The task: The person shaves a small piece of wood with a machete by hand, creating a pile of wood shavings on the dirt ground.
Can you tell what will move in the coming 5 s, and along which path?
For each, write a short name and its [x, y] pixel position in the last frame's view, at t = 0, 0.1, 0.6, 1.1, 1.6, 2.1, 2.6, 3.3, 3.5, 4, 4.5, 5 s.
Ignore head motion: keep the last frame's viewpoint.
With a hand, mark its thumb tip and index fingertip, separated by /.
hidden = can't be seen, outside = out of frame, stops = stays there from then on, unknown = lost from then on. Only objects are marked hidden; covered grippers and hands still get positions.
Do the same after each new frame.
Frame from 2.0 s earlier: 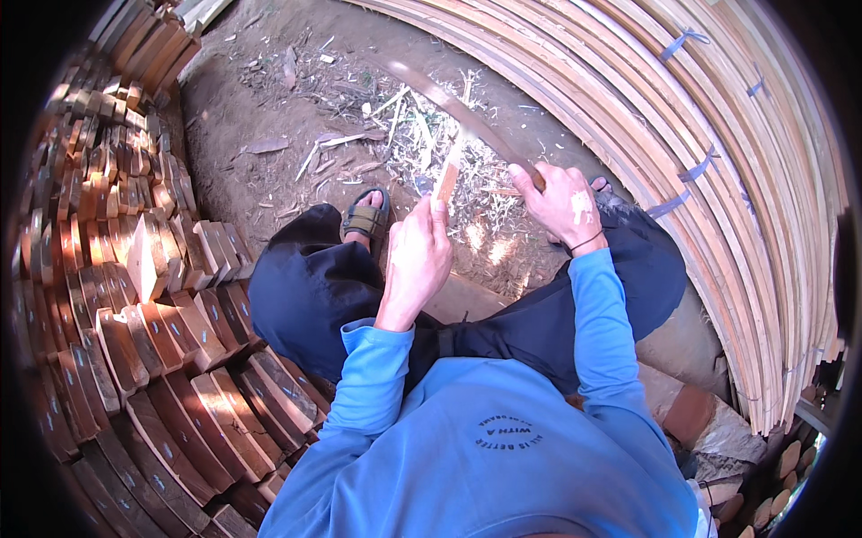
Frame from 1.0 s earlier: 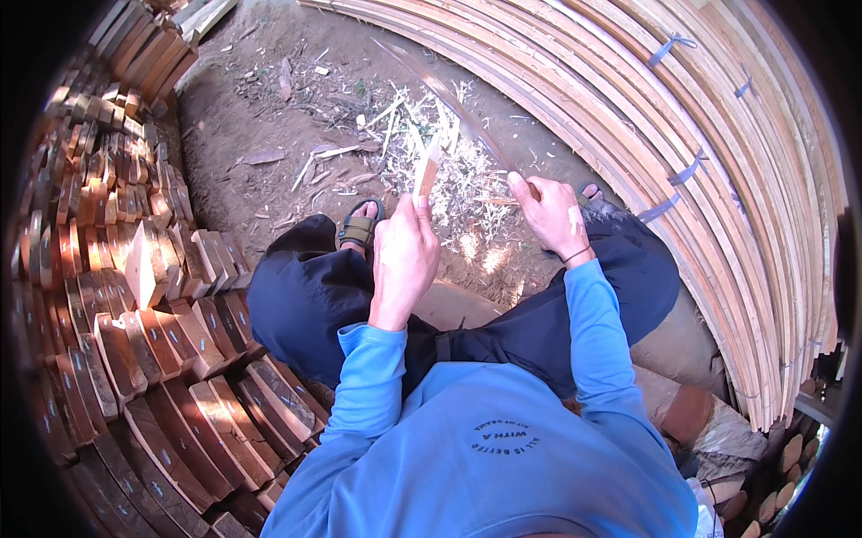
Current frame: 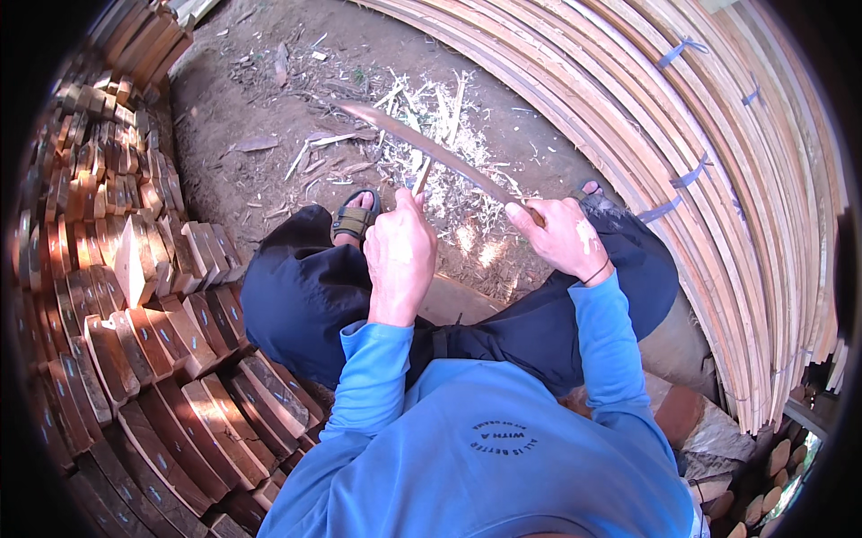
long-bladed machete: [438, 152] [428, 176] [445, 152] [472, 100] [402, 171] [400, 172] [463, 90] [413, 146] [472, 84] [414, 161] [462, 85] [415, 166]
small pointed wood strip: [422, 180] [419, 186] [427, 190] [422, 172] [415, 159] [417, 194] [437, 177] [423, 184] [444, 177] [425, 186] [439, 179] [433, 197]
left hand: [419, 200]/[409, 209] [418, 200]/[408, 209] [423, 208]/[411, 219] [413, 187]/[414, 203] [405, 186]/[417, 199] [409, 192]/[416, 209] [425, 196]/[433, 215] [420, 194]/[421, 209] [436, 204]/[441, 216] [422, 191]/[432, 205] [433, 198]/[442, 215] [425, 204]/[430, 226]
right hand: [509, 211]/[530, 227] [501, 223]/[528, 241] [497, 195]/[526, 211] [525, 184]/[536, 207] [493, 225]/[519, 225] [488, 228]/[507, 225] [518, 173]/[528, 195] [494, 207]/[513, 205] [518, 168]/[527, 186] [500, 223]/[516, 223] [515, 174]/[525, 194] [504, 227]/[521, 219]

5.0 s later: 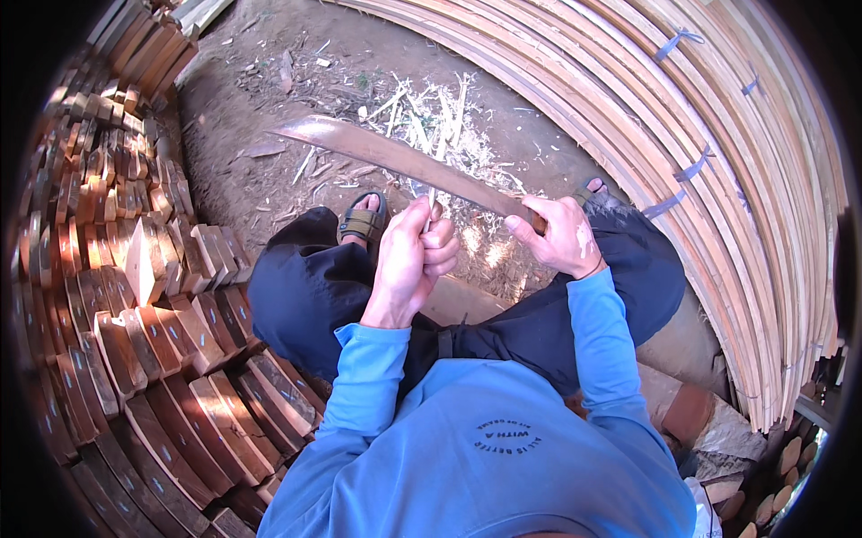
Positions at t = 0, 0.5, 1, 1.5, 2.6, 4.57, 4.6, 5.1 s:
long-bladed machete: [415, 165] [468, 81] [416, 171] [413, 163] [423, 150] [405, 162] [405, 162] [452, 103]
small pointed wood strip: [432, 194] [430, 179] [416, 187] [415, 187] [426, 177] [416, 187] [416, 188] [424, 172]
left hand: [425, 201]/[429, 222] [419, 194]/[429, 228] [420, 192]/[426, 221] [419, 196]/[418, 219] [431, 198]/[429, 217] [421, 197]/[414, 216] [420, 197]/[412, 216] [419, 188]/[427, 224]
right hand: [503, 222]/[521, 215] [525, 171]/[525, 186] [507, 224]/[532, 224] [493, 202]/[518, 204] [486, 199]/[515, 207] [474, 203]/[504, 212] [472, 203]/[503, 212] [512, 174]/[531, 199]

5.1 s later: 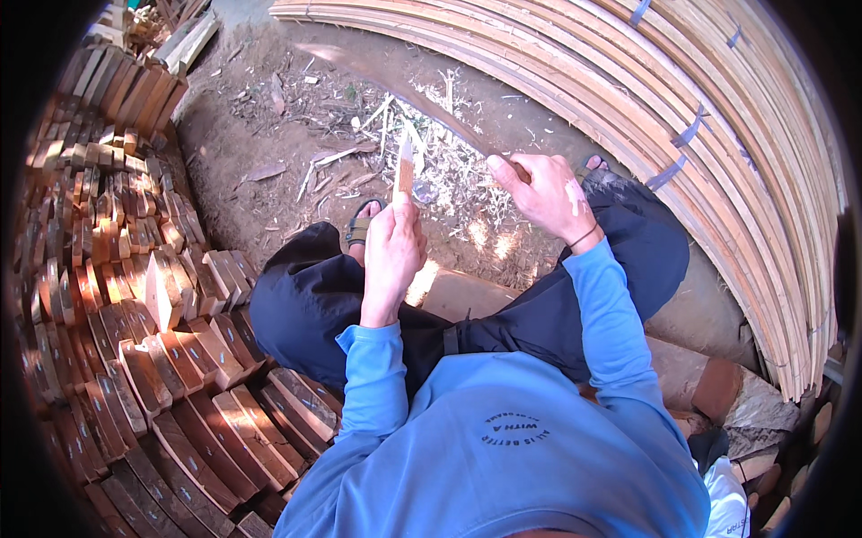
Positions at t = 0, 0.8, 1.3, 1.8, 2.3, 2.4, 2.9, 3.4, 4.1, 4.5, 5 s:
long-bladed machete: [420, 104] [448, 119] [403, 164] [403, 155] [402, 161] [405, 163] [428, 103] [405, 161] [476, 75] [438, 90] [394, 143]
small pointed wood strip: [404, 175] [419, 179] [407, 186] [409, 186] [406, 182] [409, 185] [418, 178] [408, 183] [392, 171] [387, 171] [384, 180]
left hand: [402, 191]/[415, 225] [418, 204]/[418, 221] [411, 198]/[412, 215] [412, 204]/[410, 222] [403, 197]/[413, 212] [405, 198]/[416, 215] [418, 201]/[420, 221] [409, 197]/[412, 217] [389, 187]/[404, 221] stops
right hand: [489, 163]/[517, 186] [483, 151]/[515, 170] [481, 205]/[518, 212] [464, 184]/[499, 191] [486, 205]/[515, 211] [488, 206]/[518, 211] [487, 160]/[514, 178] [476, 197]/[512, 207] [527, 136]/[539, 181] [511, 164]/[534, 194] [480, 189]/[506, 194]

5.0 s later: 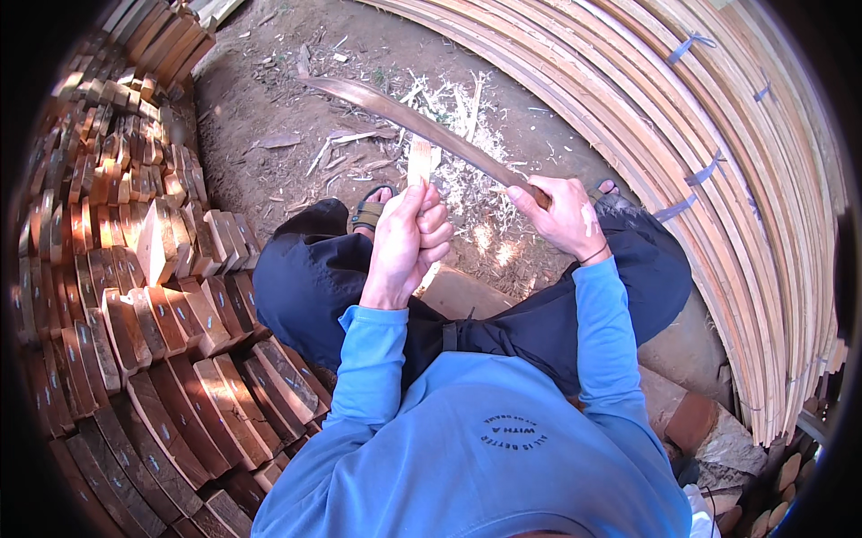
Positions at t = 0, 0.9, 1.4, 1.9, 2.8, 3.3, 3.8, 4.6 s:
long-bladed machete: [431, 130] [415, 178] [461, 115] [419, 170] [418, 166] [431, 136] [435, 136] [456, 99]
small pointed wood strip: [419, 164] [419, 157] [439, 174] [433, 188] [433, 185] [447, 173] [454, 190] [435, 159]
left hand: [418, 176]/[425, 207] [414, 193]/[416, 197] [436, 191]/[438, 207] [432, 187]/[434, 197] [429, 184]/[433, 194] [443, 185]/[445, 198] [445, 200]/[446, 211] [432, 179]/[446, 198]
right hand: [509, 192]/[530, 201] [503, 224]/[534, 221] [514, 173]/[540, 184] [506, 215]/[532, 216] [493, 215]/[526, 220] [500, 195]/[529, 211] [495, 180]/[524, 194] [518, 180]/[538, 198]

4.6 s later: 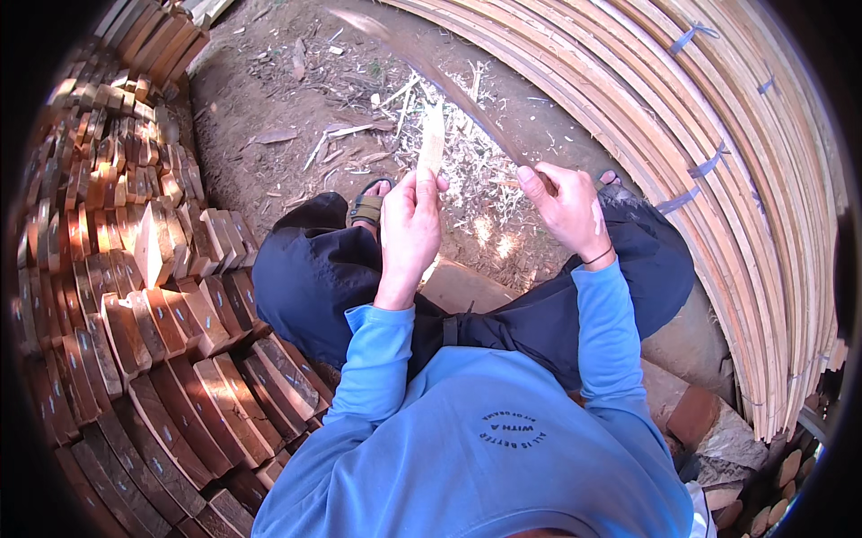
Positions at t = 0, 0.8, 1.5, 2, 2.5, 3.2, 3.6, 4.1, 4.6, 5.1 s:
long-bladed machete: [451, 90] [497, 106] [420, 150] [477, 79] [420, 149] [411, 138] [429, 97] [428, 124] [407, 140] [463, 81]
small pointed wood strip: [431, 152] [434, 162] [423, 172] [440, 157] [427, 168] [444, 177] [439, 160] [435, 179] [423, 172] [446, 174]
left hand: [427, 173]/[442, 191] [424, 181]/[429, 199] [423, 177]/[424, 193] [418, 172]/[442, 195] [422, 172]/[432, 181] [440, 180]/[453, 197] [430, 175]/[445, 191] [422, 183]/[437, 201] [414, 172]/[431, 191] [430, 186]/[438, 211]
right hand: [516, 173]/[537, 191] [514, 137]/[539, 161] [495, 199]/[532, 204] [527, 151]/[546, 178] [503, 209]/[534, 213] [492, 196]/[514, 204] [505, 174]/[520, 195] [500, 183]/[520, 194] [504, 206]/[522, 217] [520, 157]/[533, 189]

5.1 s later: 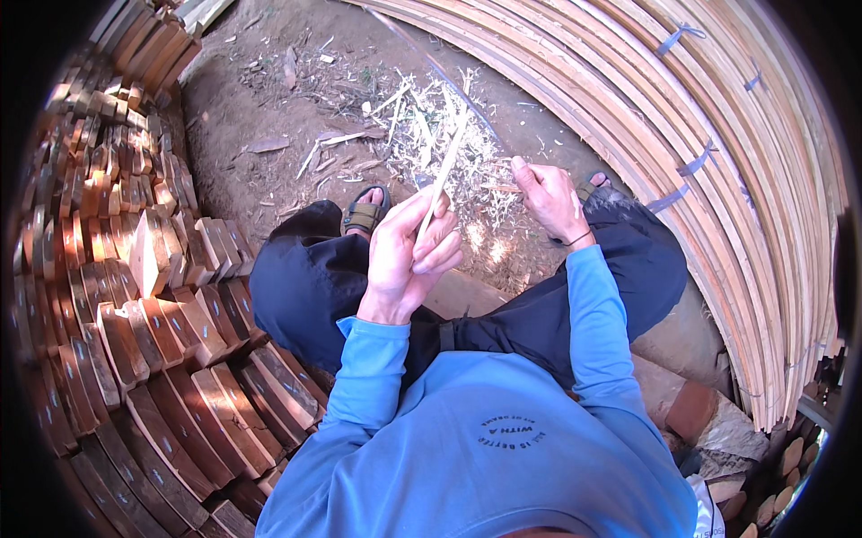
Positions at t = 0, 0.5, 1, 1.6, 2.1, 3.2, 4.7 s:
long-bladed machete: [455, 87] [400, 167] [435, 93] [391, 141] [434, 74] [407, 124] [437, 101]
small pointed wood strip: [442, 179] [413, 188] [414, 157] [406, 172] [423, 156] [415, 166] [406, 144]
left hand: [425, 191]/[435, 215] [408, 190]/[413, 205] [407, 177]/[420, 194] [409, 178]/[416, 200] [422, 178]/[433, 195] [401, 180]/[420, 198] [408, 173]/[418, 193]
right hand: [512, 162]/[525, 193] [501, 220]/[527, 227] [518, 188]/[527, 209] [476, 197]/[493, 209] [497, 161]/[506, 198] [501, 204]/[512, 217] [513, 190]/[519, 220]

